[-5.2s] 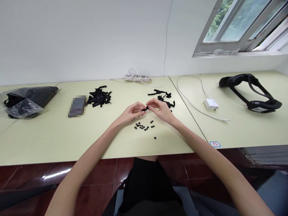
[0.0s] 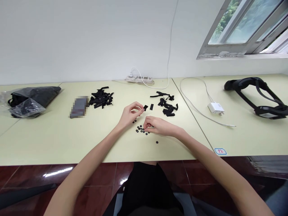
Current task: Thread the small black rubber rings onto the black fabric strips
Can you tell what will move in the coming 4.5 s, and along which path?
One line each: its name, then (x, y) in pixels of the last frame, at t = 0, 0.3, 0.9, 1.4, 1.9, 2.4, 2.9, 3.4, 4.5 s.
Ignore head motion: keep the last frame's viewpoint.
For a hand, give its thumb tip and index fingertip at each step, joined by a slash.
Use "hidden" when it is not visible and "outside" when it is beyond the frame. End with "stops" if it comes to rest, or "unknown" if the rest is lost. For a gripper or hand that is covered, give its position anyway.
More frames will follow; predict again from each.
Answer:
black fabric strip: (145, 107) (144, 108) (145, 110) (151, 111) (149, 112) (146, 115) (141, 108) (145, 110) (148, 112)
left hand: (146, 109)/(143, 110) (142, 109)/(144, 110) (145, 114)/(146, 115) (147, 112)/(145, 112) (150, 111)/(148, 112) (149, 112)/(147, 113) (143, 106)/(138, 105) (146, 110)/(144, 110) (146, 110)/(144, 108)
right hand: (145, 129)/(146, 130) (145, 125)/(146, 127) (147, 113)/(148, 114) (147, 110)/(152, 118) (147, 111)/(150, 115) (147, 113)/(150, 117) (150, 106)/(149, 111) (144, 114)/(146, 115) (149, 106)/(148, 111)

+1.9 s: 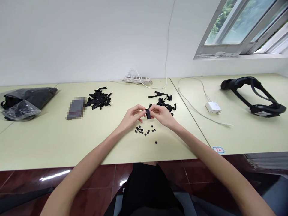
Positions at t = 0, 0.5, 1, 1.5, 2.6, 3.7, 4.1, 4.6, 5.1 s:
black fabric strip: (148, 113) (145, 116) (139, 109) (144, 111) (147, 113) (99, 95) hidden hidden hidden
left hand: (148, 112)/(147, 113) (148, 113)/(146, 114) (142, 107)/(137, 105) (145, 111)/(143, 111) (145, 111)/(142, 109) (101, 96)/(97, 99) (103, 98)/(100, 96) (133, 108)/(137, 109) (145, 112)/(147, 110)
right hand: (146, 112)/(149, 116) (146, 114)/(149, 117) (149, 107)/(148, 112) (143, 114)/(145, 116) (148, 107)/(147, 112) (165, 102)/(164, 103) (150, 116)/(149, 118) (141, 127)/(141, 128) (154, 108)/(154, 107)

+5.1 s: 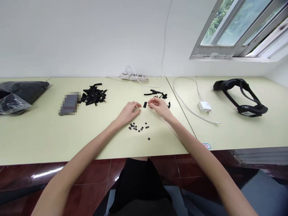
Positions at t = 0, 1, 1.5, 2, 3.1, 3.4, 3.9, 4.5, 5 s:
black fabric strip: (145, 104) (142, 103) (145, 105) (145, 104) (143, 108) (144, 107) (144, 103) (145, 105) (144, 110)
left hand: (140, 110)/(141, 108) (143, 102)/(140, 103) (146, 105)/(144, 105) (147, 107)/(146, 109) (148, 109)/(143, 112) (147, 108)/(145, 110) (143, 102)/(141, 105) (141, 99)/(144, 105) (143, 107)/(142, 108)
right hand: (148, 106)/(148, 105) (145, 104)/(146, 107) (144, 103)/(146, 107) (145, 103)/(147, 106) (143, 107)/(145, 112) (144, 106)/(149, 111) (147, 103)/(150, 106) (148, 104)/(147, 106) (145, 108)/(145, 110)

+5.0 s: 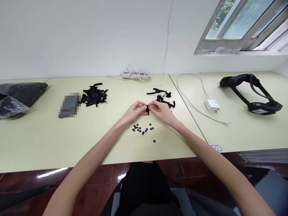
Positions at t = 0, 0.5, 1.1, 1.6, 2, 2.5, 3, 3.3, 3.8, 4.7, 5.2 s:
black fabric strip: (148, 110) (142, 103) (142, 104) (141, 102) (138, 101) (143, 104) (145, 104) (146, 102) (146, 103) (147, 104) (149, 106)
left hand: (147, 106)/(146, 107) (141, 100)/(139, 102) (143, 101)/(140, 102) (141, 102)/(139, 98) (136, 99)/(135, 97) (144, 102)/(142, 98) (146, 107)/(146, 100) (147, 106)/(149, 100) (146, 101)/(147, 97) (150, 106)/(151, 101) (151, 107)/(152, 101)
right hand: (149, 107)/(149, 109) (125, 186)/(126, 185) (124, 182)/(128, 182) (137, 136)/(137, 139) (133, 127)/(134, 130) (148, 102)/(149, 106) (150, 100)/(150, 104) (148, 103)/(148, 106) stops

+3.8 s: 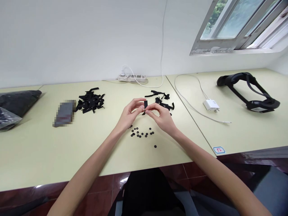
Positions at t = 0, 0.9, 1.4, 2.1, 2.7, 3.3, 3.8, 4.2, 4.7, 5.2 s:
black fabric strip: (145, 107) (146, 109) (148, 110) (148, 109) (140, 107) (140, 110) (140, 111) (142, 113) (146, 109) (148, 112)
left hand: (145, 106)/(146, 102) (149, 111)/(150, 105) (150, 112)/(150, 106) (147, 105)/(147, 112) (141, 104)/(141, 106) (144, 106)/(141, 109) (142, 108)/(140, 111) (144, 111)/(142, 113) (149, 111)/(146, 113) (149, 111)/(148, 112)
right hand: (145, 111)/(146, 111) (146, 109)/(148, 110) (146, 109)/(147, 109) (150, 107)/(148, 111) (144, 119)/(144, 121) (137, 128)/(137, 130) (142, 117)/(143, 119) (145, 110)/(148, 111) (145, 111)/(146, 112) (146, 110)/(148, 110)

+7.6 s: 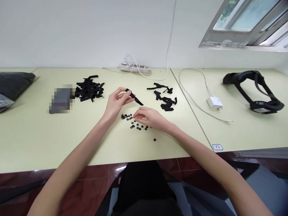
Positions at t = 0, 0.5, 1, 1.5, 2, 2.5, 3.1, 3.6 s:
black fabric strip: (135, 97) (133, 97) (138, 102) (143, 104) (141, 104) (137, 98) (144, 107) (144, 109)
small black rubber ring: hidden (131, 114) (139, 102) hidden hidden hidden hidden hidden
small black rubber ring: hidden hidden hidden hidden hidden (137, 125) (146, 106) hidden
left hand: (134, 91)/(130, 94) (136, 94)/(132, 97) (141, 99)/(139, 100) (145, 102)/(143, 101) (143, 103)/(140, 104) (136, 99)/(136, 99) (139, 108)/(139, 109) (140, 109)/(143, 108)
right hand: (136, 118)/(135, 119) (132, 114)/(132, 116) (140, 104)/(141, 103) (140, 102)/(142, 101) (143, 103)/(142, 104) (139, 124)/(139, 127) (146, 104)/(146, 104) (144, 108)/(145, 108)

